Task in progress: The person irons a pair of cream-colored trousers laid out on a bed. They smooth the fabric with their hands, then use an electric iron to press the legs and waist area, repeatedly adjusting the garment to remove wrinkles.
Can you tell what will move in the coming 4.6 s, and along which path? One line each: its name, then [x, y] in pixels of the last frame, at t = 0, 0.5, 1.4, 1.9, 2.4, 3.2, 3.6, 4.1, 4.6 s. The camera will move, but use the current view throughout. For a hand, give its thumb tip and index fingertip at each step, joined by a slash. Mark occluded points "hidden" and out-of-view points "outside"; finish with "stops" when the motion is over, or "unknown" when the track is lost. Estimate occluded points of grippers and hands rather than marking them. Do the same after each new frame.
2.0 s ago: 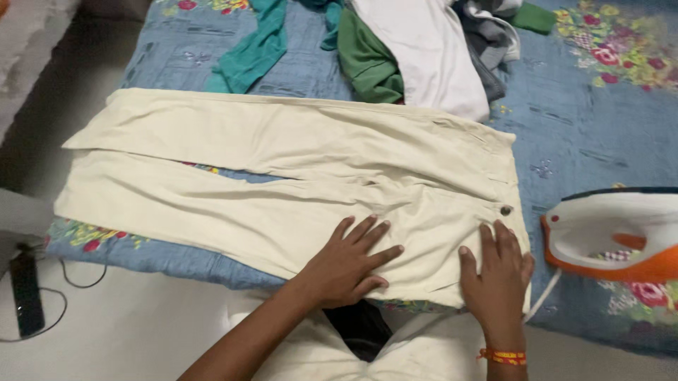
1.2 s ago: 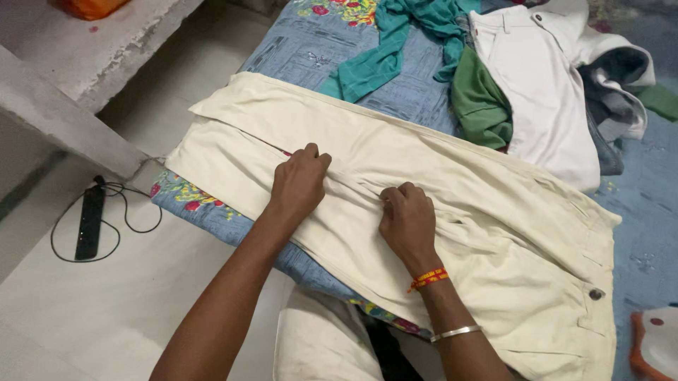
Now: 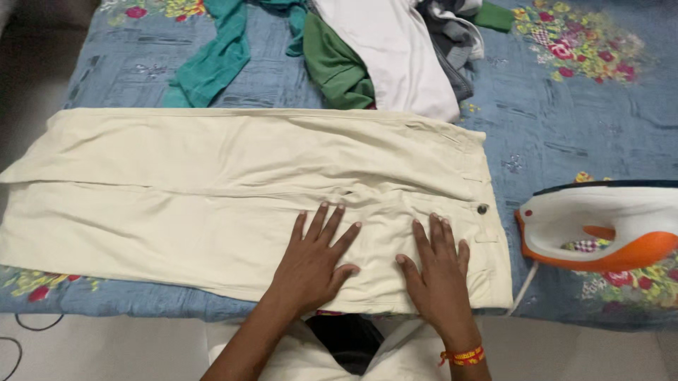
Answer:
cream-colored trousers: [275, 198] [275, 198] [298, 194] [291, 194] [278, 193] [270, 197] [270, 190] stops
white and orange electric iron: [602, 224] [602, 224] [602, 224] [602, 224] [602, 224] [602, 224] [602, 224] [602, 210] [510, 246]
left hand: [359, 267]/[357, 221] [407, 281]/[410, 236] [467, 175]/[471, 173] [465, 185]/[484, 162] [369, 204]/[373, 189] [375, 212]/[371, 189] [390, 217]/[390, 185] [465, 263]/[468, 226] [373, 223]/[372, 191]
right hand: [400, 256]/[418, 222] [426, 251]/[451, 219] [490, 257]/[505, 265] [493, 262]/[504, 251] [412, 209]/[416, 194] [386, 211]/[394, 182] [430, 235]/[448, 206] [546, 232]/[629, 235] [520, 263]/[566, 195]

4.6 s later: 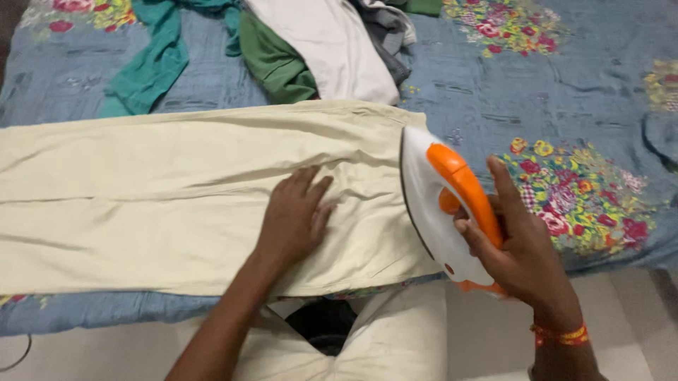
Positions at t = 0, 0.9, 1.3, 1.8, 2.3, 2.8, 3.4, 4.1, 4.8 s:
white and orange electric iron: [450, 210] [354, 230] [330, 261] [232, 236] [218, 236] [262, 230] [256, 244] [209, 242] [153, 246]
left hand: [330, 208]/[327, 178] [249, 204]/[248, 175] [244, 204]/[244, 178] [161, 241]/[157, 208] [147, 246]/[147, 214] [149, 246]/[147, 214] [89, 245]/[57, 213] [42, 259]/[6, 236] [32, 279]/outside
right hand: [460, 225]/[491, 156] [349, 224]/[336, 189] [331, 270]/[309, 234] [234, 236]/[214, 203] [218, 226]/[197, 191] [263, 219]/[247, 183] [263, 238]/[233, 200] [227, 234]/[195, 217] [168, 236]/[132, 215]

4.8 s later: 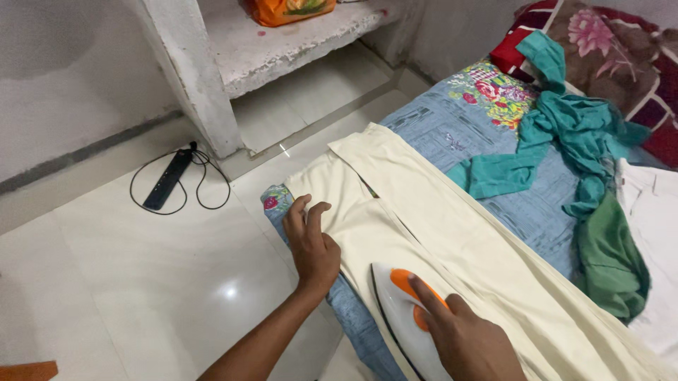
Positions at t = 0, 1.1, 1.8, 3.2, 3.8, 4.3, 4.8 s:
white and orange electric iron: [411, 317] [373, 264] [386, 298] [388, 274] [367, 239] [370, 258] [395, 312]
left hand: [318, 237]/[327, 205] [318, 234]/[324, 210] [319, 234]/[329, 215] [339, 191]/[332, 165] [320, 200]/[323, 172] [309, 201]/[322, 169] [316, 202]/[327, 191]
right hand: [419, 317]/[410, 273] [368, 239]/[364, 208] [383, 281]/[376, 244] [398, 265]/[394, 221] [362, 216]/[358, 180] [362, 237]/[354, 201] [400, 293]/[390, 250]

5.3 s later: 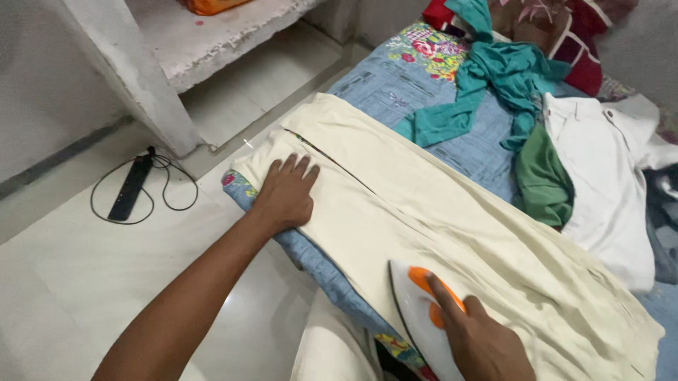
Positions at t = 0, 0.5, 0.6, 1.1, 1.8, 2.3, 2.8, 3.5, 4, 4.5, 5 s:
white and orange electric iron: [426, 315] [397, 252] [393, 246] [469, 332] outside [448, 315] [445, 322] [453, 331] [447, 369] [413, 287] [447, 321]
left hand: [306, 198]/[314, 166] [346, 218]/[348, 188] [345, 219]/[348, 189] [387, 255]/[397, 221] [392, 258]/[409, 229] [377, 241]/[398, 213] [383, 242]/[394, 210] [365, 213]/[384, 209] [357, 205]/[380, 203] [354, 206]/[369, 198] [377, 226]/[384, 220]
right hand: [454, 322]/[433, 271] [408, 230]/[394, 193] [392, 225]/[387, 191] [481, 322]/[473, 275] outside/[522, 342] [450, 312]/[437, 267] [450, 323]/[438, 280] [454, 326]/[436, 277] [453, 379]/[433, 332] [407, 270]/[400, 231] [451, 310]/[448, 265]

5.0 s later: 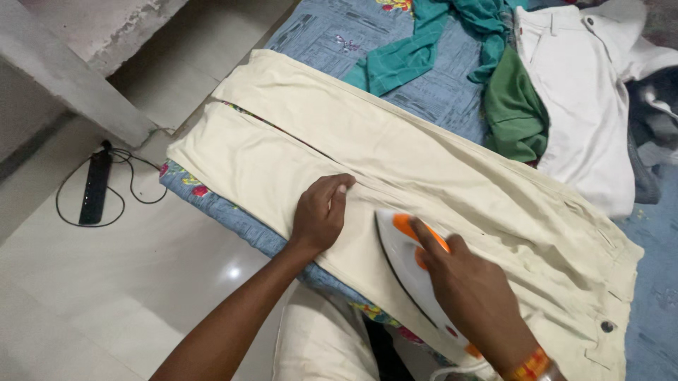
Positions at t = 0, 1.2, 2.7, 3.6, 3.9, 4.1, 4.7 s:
white and orange electric iron: [420, 273] outside outside outside [563, 366] [487, 307] [458, 291]
left hand: [341, 186]/[350, 179] [404, 253]/[419, 232] [504, 340]/[534, 304] [486, 321]/[499, 299] [423, 273]/[436, 235] [383, 245]/[394, 207] [339, 210]/[349, 183]
right hand: [423, 261]/[417, 217] outside/[546, 335] outside/[611, 334] outside/[638, 352] [567, 356]/[587, 340] [490, 297]/[501, 271] [460, 284]/[475, 261]

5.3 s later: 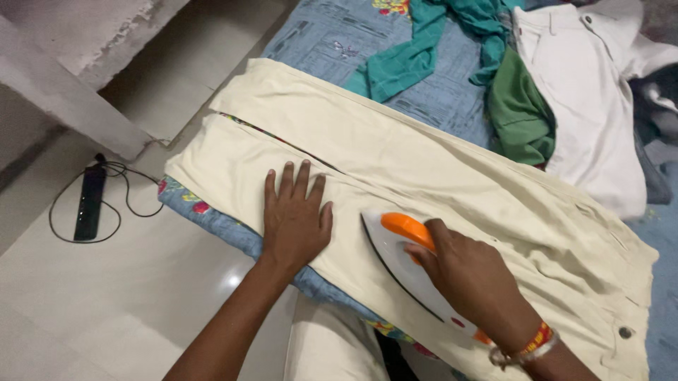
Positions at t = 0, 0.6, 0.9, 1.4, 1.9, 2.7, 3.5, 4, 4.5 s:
white and orange electric iron: [415, 267] [345, 226] [279, 183] [303, 199] [266, 191] [267, 179] [286, 167] [342, 212] [373, 271]
left hand: [327, 207]/[318, 177] [260, 169]/[261, 150] [229, 167]/[224, 144] [226, 172]/[212, 149] [217, 169]/[197, 148] [250, 165]/[224, 143] [261, 163]/[231, 132] [258, 164]/[232, 138] [263, 176]/[249, 156]
right hand: [405, 254]/[425, 234] [341, 217]/[364, 195] [260, 173]/[278, 155] [329, 201]/[306, 152] [284, 191]/[244, 148] [274, 169]/[246, 124] [294, 152]/[272, 114] [361, 208]/[332, 163] [402, 271]/[365, 221]

